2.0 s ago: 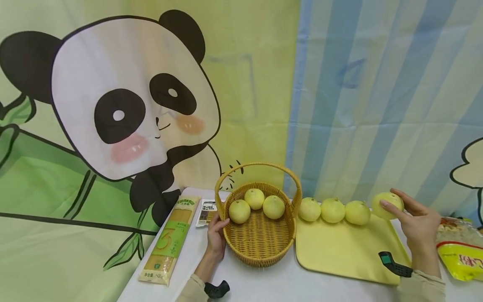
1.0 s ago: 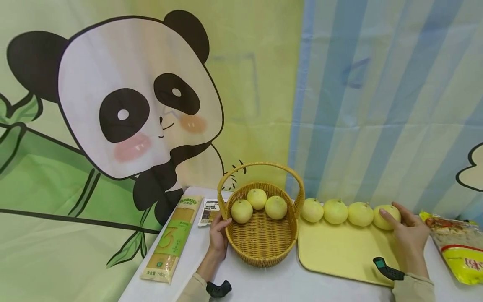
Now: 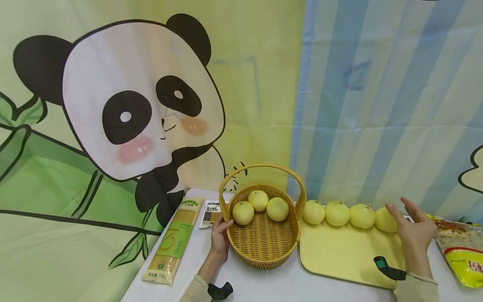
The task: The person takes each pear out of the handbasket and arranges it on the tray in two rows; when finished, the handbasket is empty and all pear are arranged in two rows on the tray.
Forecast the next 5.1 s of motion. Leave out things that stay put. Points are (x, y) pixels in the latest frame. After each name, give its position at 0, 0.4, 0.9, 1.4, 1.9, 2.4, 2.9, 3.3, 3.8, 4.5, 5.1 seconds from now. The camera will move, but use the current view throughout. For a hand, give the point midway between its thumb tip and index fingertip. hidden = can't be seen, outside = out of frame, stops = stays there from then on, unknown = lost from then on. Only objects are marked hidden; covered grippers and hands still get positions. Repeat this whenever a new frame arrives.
yellow-green pear: (243, 213) (243, 213) (243, 213) (243, 213) (243, 213) (243, 216) (244, 216) (243, 221) (246, 223) (259, 222) (278, 222)
right hand: (397, 202) (373, 187) (295, 207) (257, 203) (239, 208) (237, 213) (236, 218) (237, 223) (239, 225) (252, 221) (273, 218)

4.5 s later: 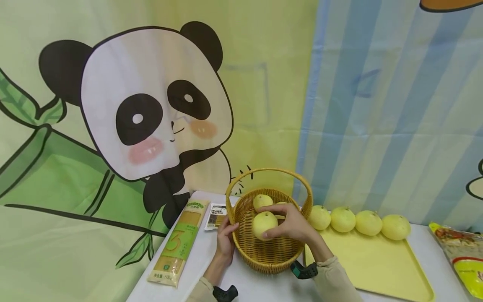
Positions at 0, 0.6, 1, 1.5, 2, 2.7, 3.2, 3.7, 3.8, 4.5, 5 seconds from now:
yellow-green pear: (265, 226) (284, 226) (301, 227) (319, 227) (324, 230) (321, 239) stops
right hand: (258, 224) (280, 222) (298, 222) (318, 223) (320, 225) (317, 235) (318, 233) (318, 230) (318, 229) (298, 220) (271, 206)

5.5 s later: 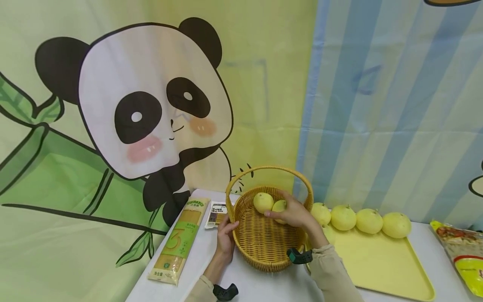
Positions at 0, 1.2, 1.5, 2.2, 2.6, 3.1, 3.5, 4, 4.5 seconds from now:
yellow-green pear: (281, 211) (274, 220) (269, 223) (270, 226) (288, 229) (317, 228) (336, 226) (349, 228) (350, 234)
right hand: (271, 202) (268, 219) (263, 221) (266, 223) (285, 227) (315, 224) (334, 220) (349, 221) (349, 227)

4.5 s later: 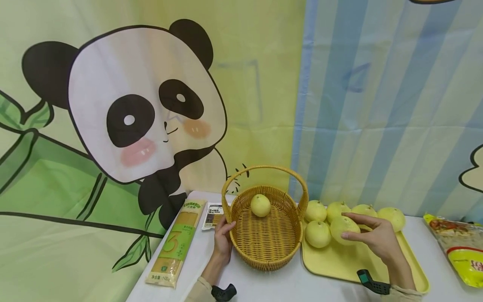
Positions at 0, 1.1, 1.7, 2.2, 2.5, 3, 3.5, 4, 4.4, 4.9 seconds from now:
right hand: (344, 223) (345, 229) (346, 229) (345, 229) (344, 223) (317, 219) (275, 205) (262, 195) (256, 199) (253, 209)

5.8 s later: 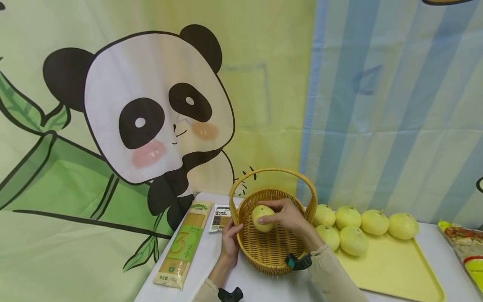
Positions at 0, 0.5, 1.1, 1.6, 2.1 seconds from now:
yellow-green pear: (263, 218) (272, 219) (292, 229) (339, 229) (382, 230)
right hand: (256, 213) (265, 214) (288, 221) (339, 221) (383, 221)

